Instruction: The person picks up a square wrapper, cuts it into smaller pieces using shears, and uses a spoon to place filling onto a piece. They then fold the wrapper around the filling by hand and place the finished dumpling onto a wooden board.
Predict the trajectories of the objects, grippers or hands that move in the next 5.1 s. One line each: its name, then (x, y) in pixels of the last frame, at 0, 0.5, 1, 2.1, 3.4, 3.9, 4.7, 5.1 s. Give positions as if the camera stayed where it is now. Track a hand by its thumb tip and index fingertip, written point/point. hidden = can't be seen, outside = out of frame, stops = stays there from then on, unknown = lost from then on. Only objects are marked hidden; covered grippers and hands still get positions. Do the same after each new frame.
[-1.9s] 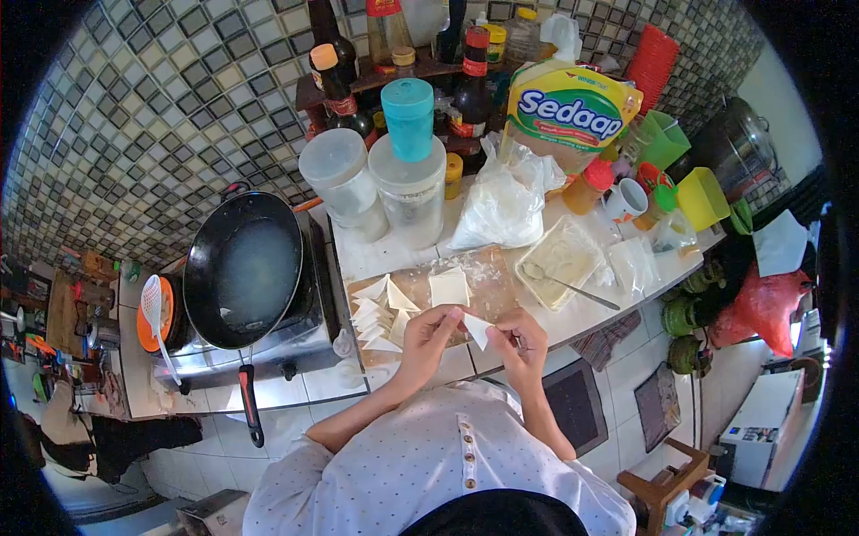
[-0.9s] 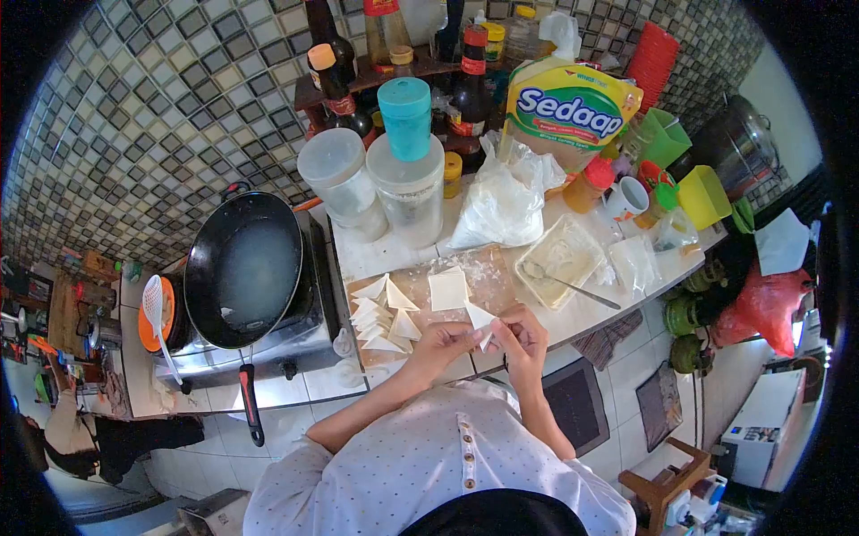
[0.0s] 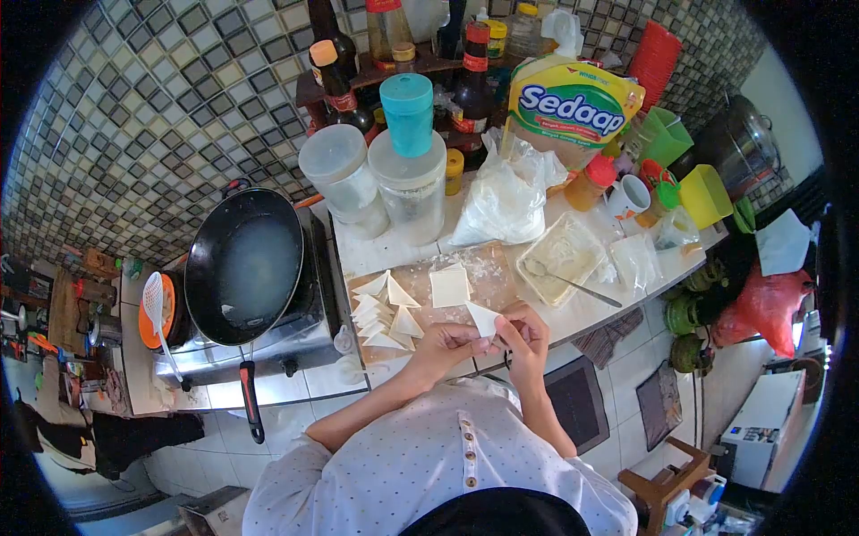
triangular folded dumpling wrapper: (482, 319) (480, 321) (483, 319) (470, 317) (461, 322) (458, 327) stops
left hand: (486, 343)/(494, 339) (486, 348)/(493, 344) (487, 346)/(495, 353) (473, 325)/(468, 329) (458, 331)/(460, 316) (448, 334)/(458, 316) (464, 341)/(467, 330) (467, 339)/(468, 329)
right hand: (499, 321)/(502, 325) (499, 320)/(502, 327) (501, 319)/(504, 325) (486, 321)/(490, 321) (474, 326)/(481, 320) stops

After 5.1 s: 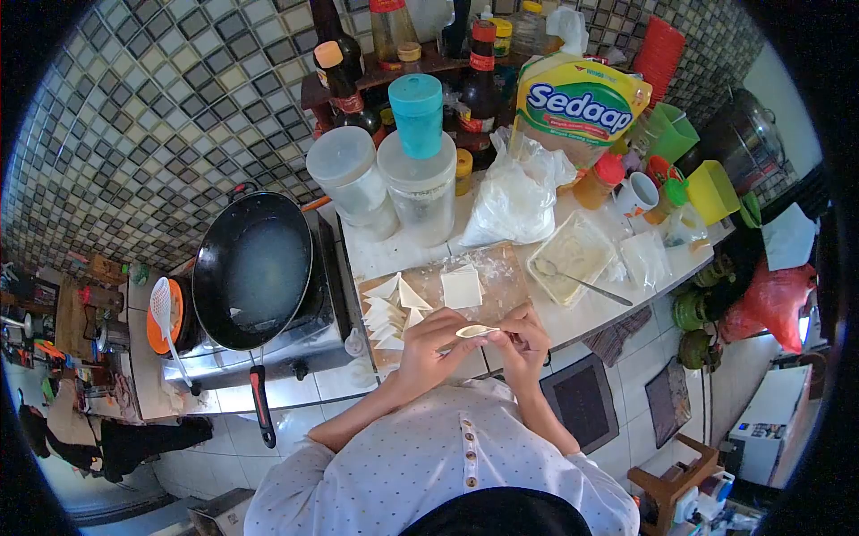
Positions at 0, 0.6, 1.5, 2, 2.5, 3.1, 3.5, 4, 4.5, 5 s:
triangular folded dumpling wrapper: (475, 331) (476, 322) (479, 321) (471, 319) (451, 315) (426, 309) stops
metal spoon: (578, 280) (578, 280) (578, 280) (578, 280) (578, 280) (578, 280) (578, 280) (578, 280) (585, 261) (579, 267)
left hand: (481, 341)/(482, 331) (479, 334)/(482, 332) (479, 331)/(485, 336) (474, 339)/(477, 328) (352, 301)/(351, 288) (380, 341)/(384, 335) (431, 330)/(438, 318) (432, 321)/(435, 312) (431, 314)/(428, 303) (421, 300)/(419, 285)
right hand: (487, 333)/(494, 327) (491, 324)/(495, 327) (495, 323)/(499, 331) (484, 318)/(490, 324) (434, 306)/(440, 306) (447, 339)/(451, 331) (554, 380)/(557, 377) (603, 312)/(611, 302) (615, 260)/(615, 251) (613, 268)/(604, 264)

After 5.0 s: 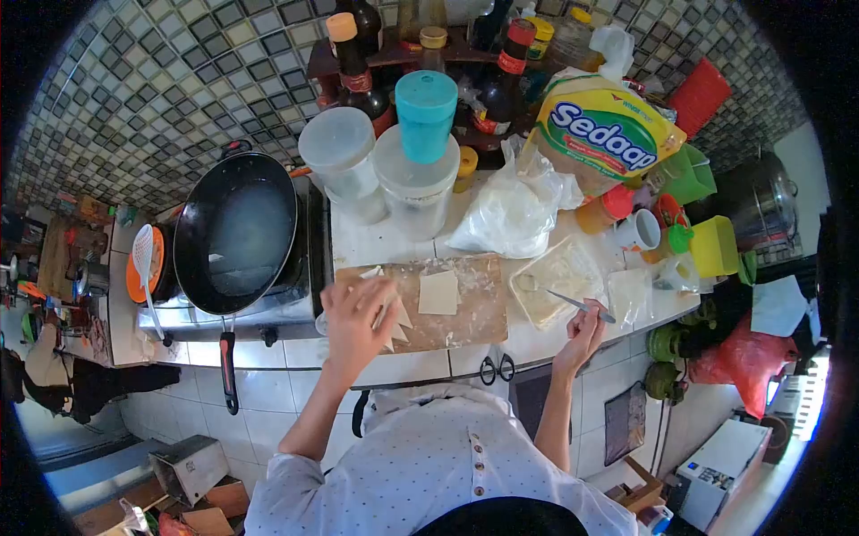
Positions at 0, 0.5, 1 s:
left hand: (395, 304)/(395, 289) (384, 320)/(372, 317) (388, 327)/(380, 318)

